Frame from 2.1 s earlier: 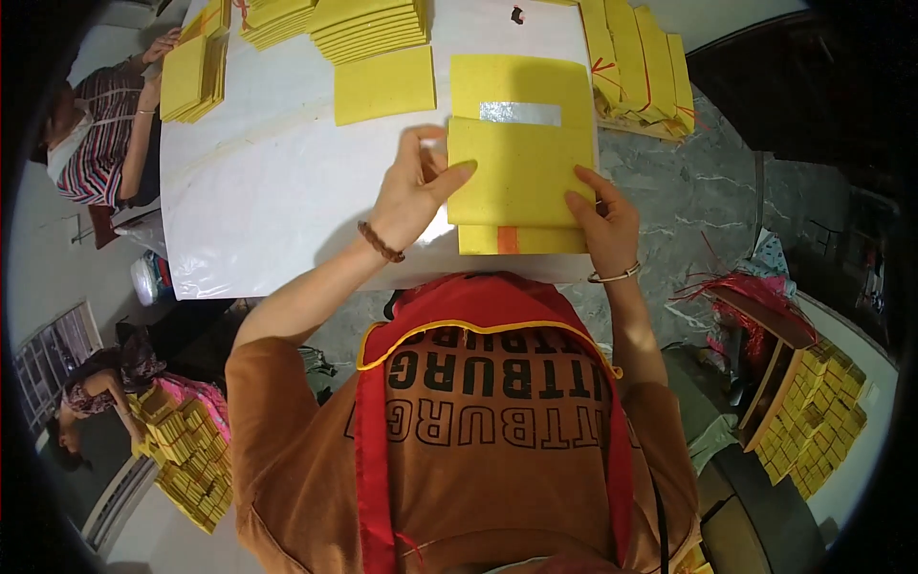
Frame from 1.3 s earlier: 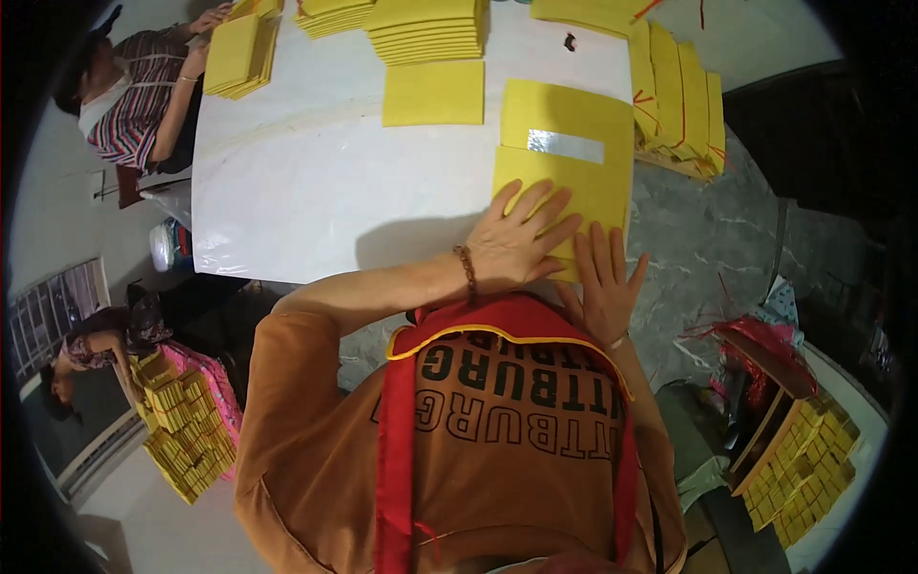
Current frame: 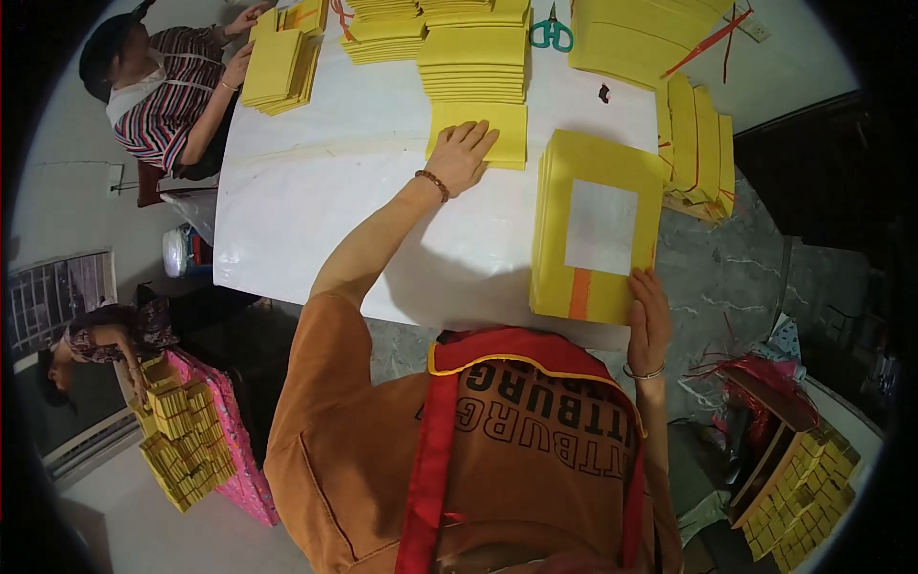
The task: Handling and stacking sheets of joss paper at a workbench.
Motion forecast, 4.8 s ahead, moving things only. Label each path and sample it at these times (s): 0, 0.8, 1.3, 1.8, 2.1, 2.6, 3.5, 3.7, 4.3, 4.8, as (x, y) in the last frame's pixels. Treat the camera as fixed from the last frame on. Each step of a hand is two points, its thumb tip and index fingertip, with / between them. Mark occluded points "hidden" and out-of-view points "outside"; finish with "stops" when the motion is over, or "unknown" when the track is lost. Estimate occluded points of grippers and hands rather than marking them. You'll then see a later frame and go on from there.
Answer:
left hand: (486, 168)/(495, 133) (571, 308)/(586, 291) (580, 276)/(575, 276) (575, 272)/(572, 271) (579, 275)/(576, 273) (569, 313)/(590, 291) (569, 300)/(591, 300) (566, 296)/(591, 295) (570, 284)/(595, 282) (550, 259)/(574, 249)
right hand: (637, 303)/(634, 280) (624, 293)/(627, 275) (627, 299)/(638, 270) (620, 306)/(635, 266) (625, 304)/(637, 263) (625, 303)/(637, 262) (618, 316)/(637, 265) (619, 317)/(637, 267) (621, 307)/(634, 268) (634, 282)/(639, 258)

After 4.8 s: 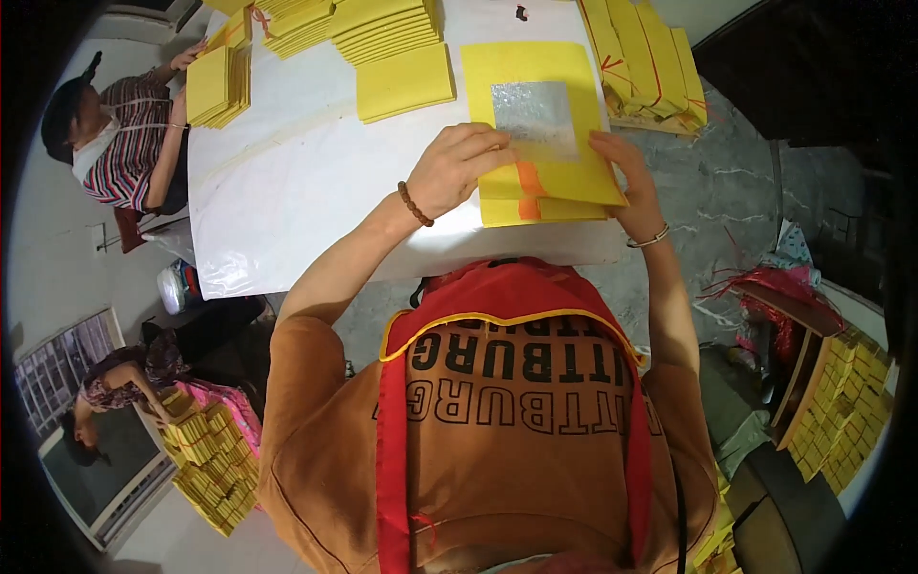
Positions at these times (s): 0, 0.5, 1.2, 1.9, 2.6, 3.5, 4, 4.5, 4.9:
bunch of yellow joss paper: (535, 123) (533, 171) (535, 149) (536, 144) (535, 152) (402, 79) (406, 84) (401, 78) (401, 78)
left hand: (491, 170)/(513, 153) (489, 210)/(501, 187) (490, 153)/(483, 133) (517, 159)/(513, 103) (554, 227)/(564, 166) (402, 98)/(413, 66) (432, 115)/(418, 80) (453, 108)/(455, 85) (514, 213)/(523, 189)
right hand: (592, 176)/(589, 148) (589, 229)/(577, 209) (584, 176)/(585, 149) (582, 172)/(583, 147) (562, 222)/(575, 173) (590, 190)/(587, 162) (591, 192)/(589, 165) (585, 187)/(584, 159) (600, 175)/(582, 161)

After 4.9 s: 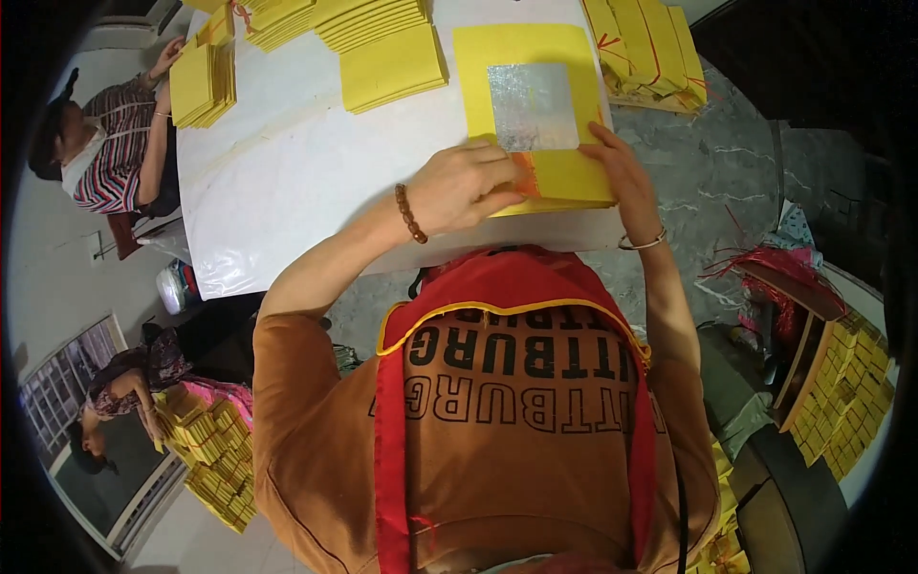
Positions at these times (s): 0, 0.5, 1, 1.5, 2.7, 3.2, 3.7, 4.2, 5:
bunch of yellow joss paper: (532, 110) (533, 110) (532, 108) (533, 106) (534, 134) (537, 130) (536, 134) (534, 139) (386, 64)
left hand: (515, 203)/(524, 177) (510, 171)/(509, 176) (507, 168)/(508, 175) (474, 154)/(512, 133) (493, 142)/(486, 127) (507, 135)/(499, 89) (551, 212)/(570, 152) (545, 174)/(562, 130) (398, 90)/(408, 57)
right hand: (604, 161)/(585, 146) (625, 151)/(589, 145) (629, 153)/(595, 139) (596, 165)/(593, 148) (583, 161)/(587, 128) (584, 159)/(589, 128) (571, 204)/(583, 159) (641, 169)/(629, 136) (617, 175)/(606, 156)

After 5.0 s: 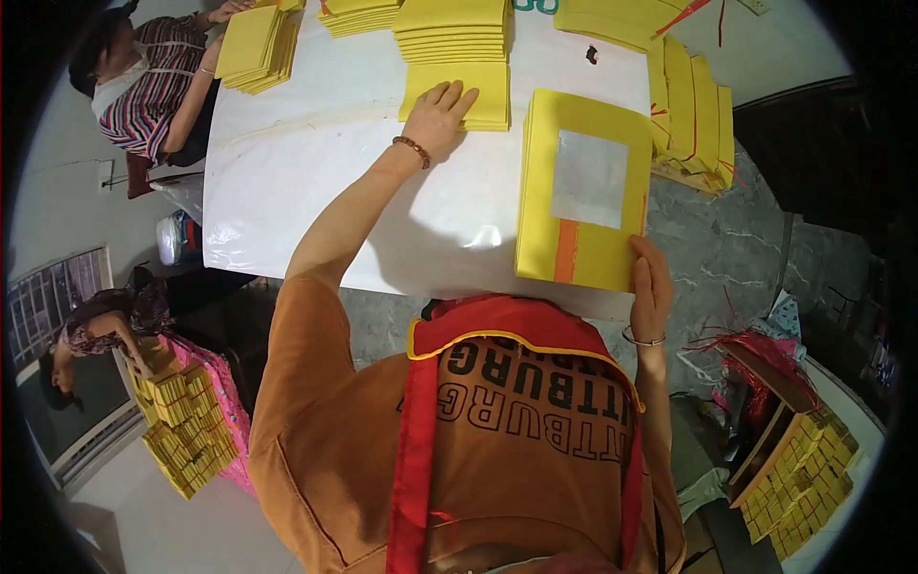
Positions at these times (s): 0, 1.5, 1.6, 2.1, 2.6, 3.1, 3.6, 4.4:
bunch of yellow joss paper: (588, 181) (584, 178) (585, 178) (583, 177) (583, 179) (585, 182) (583, 225) (577, 212)
left hand: (455, 119)/(473, 89) (561, 251)/(560, 244) (559, 248)/(559, 243) (557, 244)/(554, 246) (555, 242)/(554, 245) (520, 222)/(558, 215) (534, 228)/(533, 217) (548, 204)/(548, 195)
right hand: (641, 262)/(636, 241) (649, 240)/(627, 238) (650, 240)/(627, 238) (659, 244)/(628, 239) (653, 252)/(632, 241) (626, 251)/(631, 235) (613, 269)/(612, 249) (615, 237)/(628, 204)

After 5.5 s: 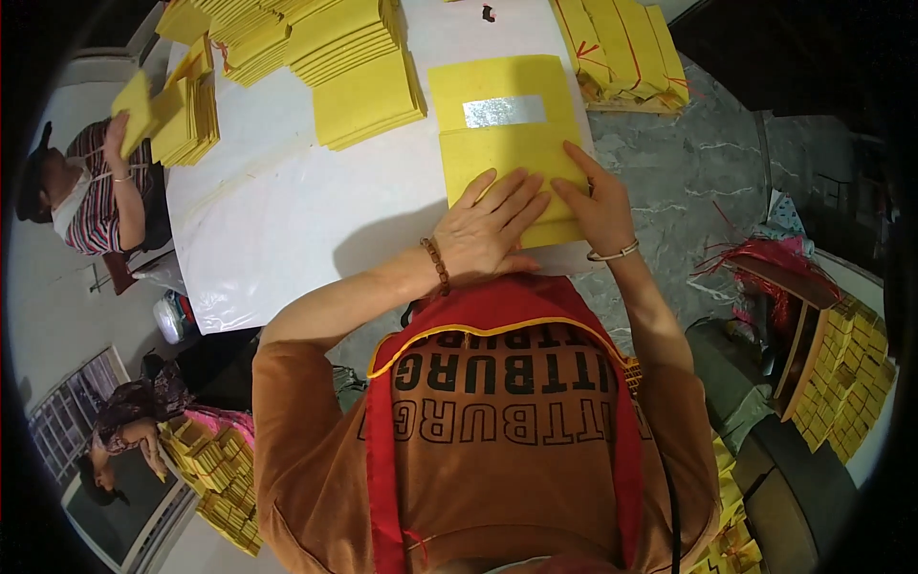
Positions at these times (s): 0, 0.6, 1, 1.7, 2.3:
bunch of yellow joss paper: (514, 175) (516, 175) (516, 172) (365, 94) (365, 93)
left hand: (531, 266)/(544, 195) (523, 234)/(535, 187) (518, 221)/(540, 173) (371, 128)/(377, 96) (372, 132)/(376, 92)
right hand: (557, 183)/(567, 145) (552, 233)/(557, 183) (571, 230)/(577, 175) (575, 222)/(570, 185) (580, 221)/(568, 186)

